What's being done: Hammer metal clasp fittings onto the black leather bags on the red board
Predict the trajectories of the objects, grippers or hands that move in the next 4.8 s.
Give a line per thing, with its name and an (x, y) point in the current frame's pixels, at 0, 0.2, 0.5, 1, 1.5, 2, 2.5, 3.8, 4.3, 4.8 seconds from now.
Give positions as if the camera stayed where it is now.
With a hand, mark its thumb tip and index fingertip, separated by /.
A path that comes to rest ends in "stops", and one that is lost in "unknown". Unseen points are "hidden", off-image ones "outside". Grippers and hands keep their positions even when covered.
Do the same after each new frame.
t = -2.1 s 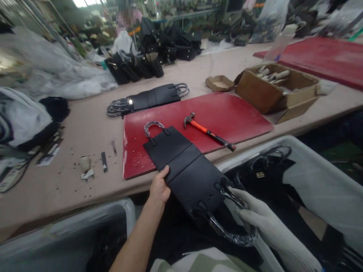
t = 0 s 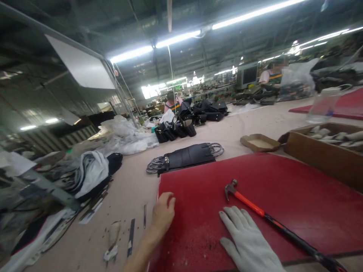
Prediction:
black leather bag with wrapped handles: (187, 156) (187, 156) (185, 156) (181, 154) (155, 148) (163, 176) (182, 198) hidden (198, 204) (198, 204)
punch tool wrapped in white tape: (113, 239) (113, 239) (113, 239) (113, 239) (113, 239) (113, 239) (113, 239) (113, 239) (107, 239) (124, 242)
left hand: (170, 201)/(173, 198) (171, 171)/(174, 169) (158, 168)/(161, 165) (155, 161)/(153, 163) (136, 163)/(136, 165) (174, 195)/(173, 197) (210, 270)/(214, 269) unknown

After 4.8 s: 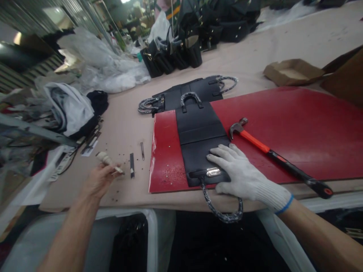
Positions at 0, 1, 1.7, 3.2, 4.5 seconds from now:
claw hammer with orange and black handle: (269, 152) (269, 152) (269, 152) (268, 150) (256, 199)
punch tool wrapped in white tape: (132, 168) (176, 176) (175, 184) (189, 166) (198, 164)
right hand: (217, 184)/(208, 158) (217, 182)/(208, 157) (218, 182)/(208, 157) (273, 162)/(276, 149) (273, 211)/(278, 210)

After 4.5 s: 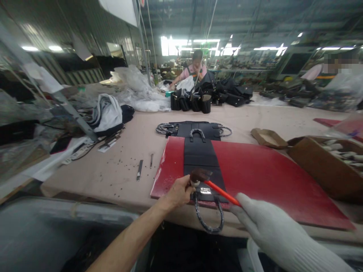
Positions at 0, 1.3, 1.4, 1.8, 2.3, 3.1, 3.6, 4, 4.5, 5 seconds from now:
claw hammer with orange and black handle: (230, 198) (258, 193) stops
punch tool wrapped in white tape: (195, 182) (181, 184) (179, 184) (180, 171) (180, 169) (201, 187) (201, 184) (203, 185) (204, 183) (202, 181)
left hand: (192, 188)/(194, 188) (190, 190)/(188, 187) (189, 189)/(187, 185) (192, 174)/(185, 172) (191, 173)/(185, 170) (213, 191)/(208, 186) (212, 190)/(207, 185) stops
right hand: (236, 199)/(240, 206) (210, 195)/(214, 179) (210, 194)/(214, 179) (206, 197)/(211, 180) (217, 199)/(217, 184) (220, 200)/(219, 183) (220, 200)/(218, 184) (220, 201)/(218, 184) (220, 200)/(219, 185) (228, 212)/(223, 199)

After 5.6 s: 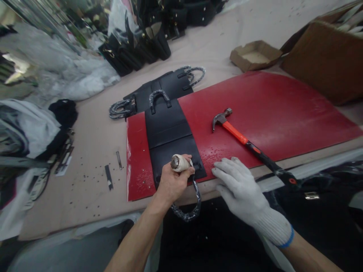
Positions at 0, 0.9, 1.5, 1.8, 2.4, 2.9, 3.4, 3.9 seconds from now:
claw hammer with orange and black handle: (248, 144) (259, 142) (250, 176) hidden (223, 136) (233, 151) stops
punch tool wrapped in white tape: (180, 163) (190, 158) (191, 156) (191, 156) (193, 155) (140, 152) (87, 180) (89, 185)
left hand: (193, 168)/(190, 162) (197, 167)/(196, 164) (197, 166)/(196, 166) (197, 167)/(196, 166) (197, 166)/(196, 163) (153, 152)/(154, 149) (90, 186)/(90, 190) (92, 185)/(88, 190)
right hand: (223, 180)/(214, 169) (261, 157)/(253, 153) (261, 196)/(260, 195) (276, 193)/(266, 191) (218, 153)/(216, 142) (199, 173)/(191, 158) (200, 170)/(193, 154) (200, 172)/(194, 152)

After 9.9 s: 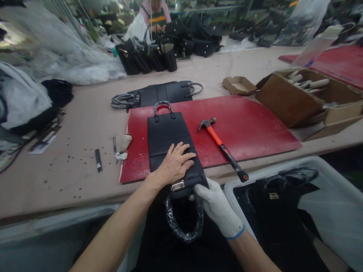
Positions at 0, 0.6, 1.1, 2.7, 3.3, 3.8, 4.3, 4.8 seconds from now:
black leather bag with wrapped handles: (172, 147) (171, 147) (171, 147) (179, 148) (181, 154) (183, 156) (186, 159) (187, 157)
left hand: (190, 162)/(195, 157) (191, 163)/(196, 159) (191, 163)/(195, 159) (163, 152)/(166, 152) (170, 172)/(167, 184) (169, 176)/(166, 182) (179, 179)/(178, 189) (184, 182)/(182, 185)
right hand: (194, 185)/(190, 180) (193, 184)/(191, 182) (193, 183)/(191, 182) (206, 179)/(202, 182) (201, 181)/(191, 176) (200, 196)/(190, 193) (182, 207)/(179, 211) (184, 209)/(181, 197)

